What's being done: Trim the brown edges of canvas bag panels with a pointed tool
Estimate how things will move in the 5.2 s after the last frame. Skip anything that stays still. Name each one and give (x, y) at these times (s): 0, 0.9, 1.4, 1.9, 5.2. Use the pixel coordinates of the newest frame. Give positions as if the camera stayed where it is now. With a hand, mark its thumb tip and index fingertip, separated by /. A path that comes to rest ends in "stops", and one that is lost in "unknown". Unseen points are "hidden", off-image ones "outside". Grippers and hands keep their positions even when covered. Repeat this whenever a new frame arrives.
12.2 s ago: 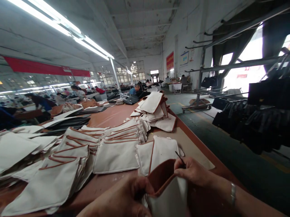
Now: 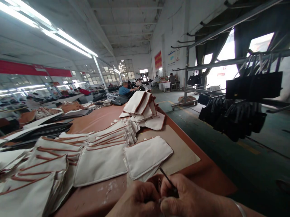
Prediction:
thin dark pointed tool: (168, 179) (171, 174) (174, 171) (171, 196) (182, 189)
brown-edged canvas bag panel: (159, 196) (172, 205) (174, 204) (164, 206) (165, 205)
left hand: (165, 209)/(156, 215) (154, 192)/(156, 202) (159, 195)/(163, 196) (162, 195)/(157, 202) unknown
right hand: (163, 213)/(168, 202) (172, 202)/(171, 197) (171, 197)/(169, 196) (176, 216)/(175, 208) (171, 207)/(182, 209)

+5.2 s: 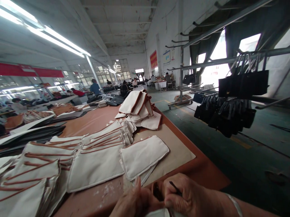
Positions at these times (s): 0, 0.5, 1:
thin dark pointed tool: (176, 189) (157, 125) (150, 101)
brown-edged canvas bag panel: (159, 206) (130, 126) (120, 98)

